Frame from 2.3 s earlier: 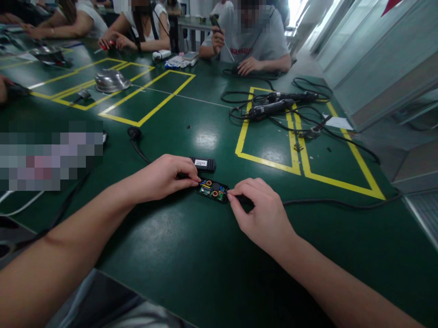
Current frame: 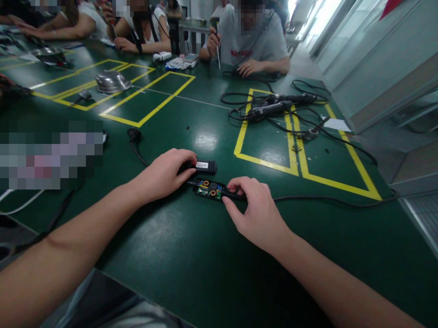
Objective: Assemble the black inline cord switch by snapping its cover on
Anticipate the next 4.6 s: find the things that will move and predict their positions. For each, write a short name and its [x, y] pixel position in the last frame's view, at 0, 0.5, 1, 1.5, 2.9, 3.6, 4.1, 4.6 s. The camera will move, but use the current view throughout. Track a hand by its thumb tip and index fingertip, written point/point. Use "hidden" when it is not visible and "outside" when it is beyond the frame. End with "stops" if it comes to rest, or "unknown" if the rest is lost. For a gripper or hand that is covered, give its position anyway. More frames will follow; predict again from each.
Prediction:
black switch cover with white label: [204, 167] [205, 166] [205, 166] [205, 166] [208, 169] [223, 184] stops
corded switch base with circuit board: [209, 190] [212, 193] [212, 192] [212, 192] [211, 193] [217, 198] stops
left hand: [195, 170]/[195, 168] [196, 189]/[194, 191] [195, 187]/[196, 187] [197, 186]/[195, 191] [200, 175]/[203, 163] [211, 190]/[221, 176] [210, 189]/[219, 181] [211, 190]/[218, 181]
right hand: [228, 197]/[227, 193] [228, 198]/[226, 199] [232, 195]/[229, 200] [231, 195]/[228, 203] [226, 196]/[223, 182] stops

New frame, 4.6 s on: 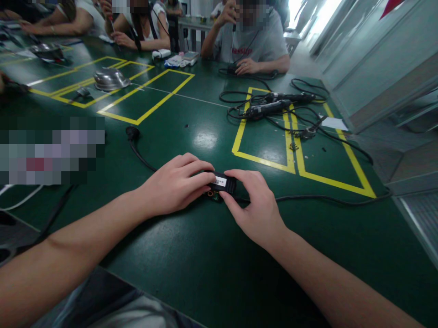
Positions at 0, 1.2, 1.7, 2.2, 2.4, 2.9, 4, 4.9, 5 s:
black switch cover with white label: [220, 182] [214, 180] [209, 189] [209, 187] [209, 188] [209, 188] [208, 166] [199, 162] [199, 162]
left hand: [208, 187]/[216, 179] [203, 183]/[209, 174] [198, 191]/[202, 183] [198, 193]/[202, 180] [195, 193]/[203, 179] [198, 195]/[202, 183] [200, 173]/[199, 167] [193, 184]/[194, 187] [193, 184]/[194, 186]
right hand: [225, 190]/[221, 178] [233, 190]/[222, 177] [236, 197]/[220, 181] [221, 199]/[218, 181] [219, 198]/[218, 185] [218, 197]/[217, 187] [219, 195]/[226, 177] [224, 193]/[221, 196] [224, 193]/[221, 196]

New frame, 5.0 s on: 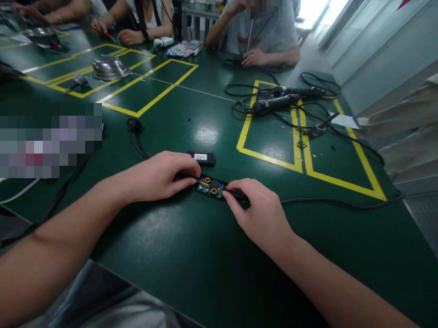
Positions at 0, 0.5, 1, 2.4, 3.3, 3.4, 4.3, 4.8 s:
black switch cover with white label: [202, 158] [202, 158] [202, 158] [213, 184] [203, 159] stops
left hand: [195, 181]/[196, 183] [195, 181]/[197, 183] [191, 180]/[192, 182] [204, 192]/[213, 179] [197, 164]/[192, 156] [195, 165]/[188, 160] [197, 181]/[195, 181] [192, 181]/[194, 182]
right hand: [228, 191]/[224, 194] [230, 191]/[223, 192] [233, 191]/[228, 196] [223, 194]/[222, 183] [227, 194]/[224, 183] [228, 194]/[226, 191] [228, 191]/[226, 192] [232, 189]/[228, 195]

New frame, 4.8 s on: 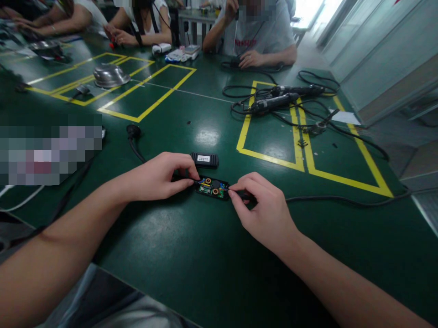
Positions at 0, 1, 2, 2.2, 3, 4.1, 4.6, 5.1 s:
black switch cover with white label: [205, 159] [213, 171] [213, 185] [214, 185] [215, 185] [218, 184] stops
left hand: [193, 183]/[195, 184] [202, 178]/[209, 158] [202, 191]/[215, 178] [203, 191]/[214, 178] [203, 191]/[211, 178] [212, 191]/[216, 177] stops
right hand: [233, 190]/[230, 196] [229, 196]/[229, 173] [224, 195]/[226, 187] [224, 195]/[225, 186] [225, 196]/[219, 180] [228, 190]/[223, 180] stops

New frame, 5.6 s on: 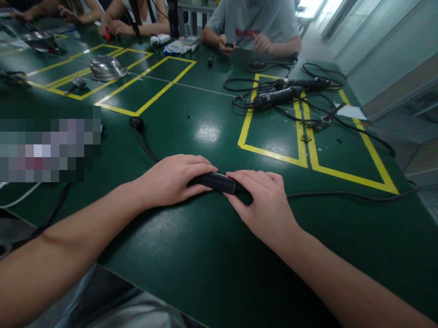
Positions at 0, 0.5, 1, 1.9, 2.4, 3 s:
black switch cover with white label: [219, 181] [219, 182] [218, 183] [220, 179] [218, 169] [206, 157]
left hand: [211, 188]/[216, 176] [208, 185]/[214, 175] [209, 187]/[214, 176] [213, 192]/[218, 170] [209, 171]/[214, 155] [203, 182]/[201, 182]
right hand: [229, 186]/[224, 177] [231, 186]/[223, 179] [230, 187]/[224, 180] [224, 188]/[223, 177] [225, 191]/[228, 166] [236, 188]/[235, 193]

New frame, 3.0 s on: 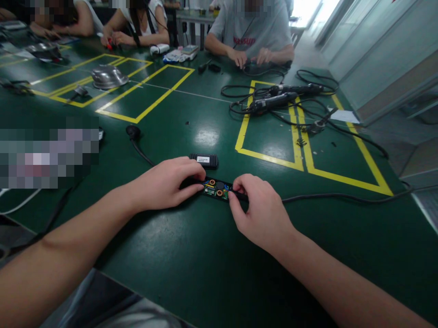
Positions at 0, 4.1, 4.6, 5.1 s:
black switch cover with white label: [205, 161] [223, 189] stops
corded switch base with circuit board: [217, 190] [223, 196] stops
left hand: [202, 186]/[200, 186] [215, 194]/[227, 188] stops

